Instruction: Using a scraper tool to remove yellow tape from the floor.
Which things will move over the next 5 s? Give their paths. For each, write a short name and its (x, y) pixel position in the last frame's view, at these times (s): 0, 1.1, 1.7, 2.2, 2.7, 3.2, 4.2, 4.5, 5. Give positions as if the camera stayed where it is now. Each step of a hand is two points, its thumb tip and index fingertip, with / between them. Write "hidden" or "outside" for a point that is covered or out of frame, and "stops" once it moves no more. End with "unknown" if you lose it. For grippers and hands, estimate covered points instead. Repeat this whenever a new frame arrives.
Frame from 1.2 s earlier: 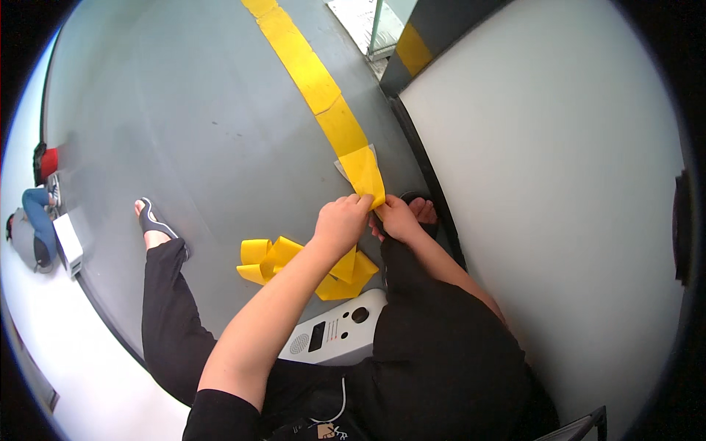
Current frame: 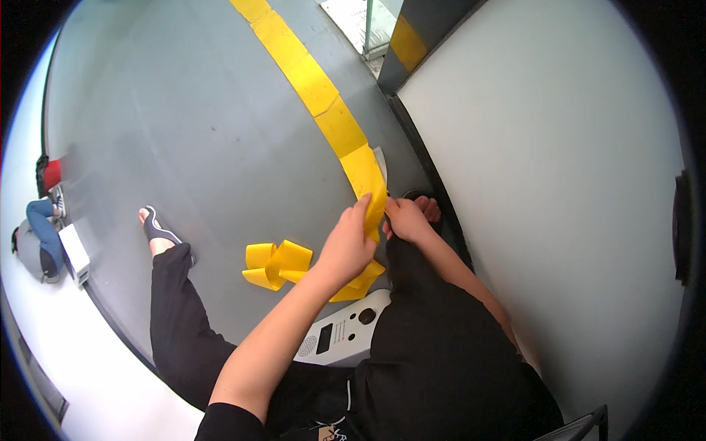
yellow tape strip: (370, 237) (354, 273) (358, 272) (356, 271) (363, 271) (346, 261) stops
metal scraper with black handle: (386, 193) (383, 195) (384, 188) (379, 179) (385, 187) (385, 181) (383, 191) (380, 181) (380, 194)
left hand: (366, 235)/(364, 196) (356, 347)/(365, 316) (357, 347)/(365, 318) (356, 349)/(361, 321) (368, 346)/(369, 319) (361, 355)/(368, 329) (183, 281)/(162, 273) stops
right hand: (384, 198)/(382, 216) (385, 199)/(384, 217) (386, 191)/(382, 209) (377, 187)/(374, 206) (383, 190)/(383, 206) (387, 183)/(385, 205) (385, 189)/(385, 210) (386, 180)/(383, 205) (382, 190)/(382, 212)

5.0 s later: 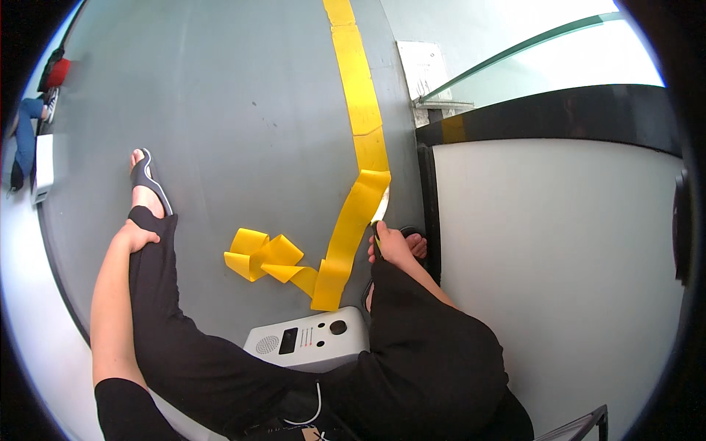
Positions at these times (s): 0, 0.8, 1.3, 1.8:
metal scraper with black handle: (376, 222) (374, 216) (391, 210) (400, 239)
left hand: (157, 242)/(133, 224) (156, 244)/(136, 227) (154, 240)/(134, 223) (185, 211)/(187, 192)
right hand: (380, 218)/(372, 238) (379, 216)/(370, 234) (394, 213)/(380, 227) (405, 257)/(402, 255)

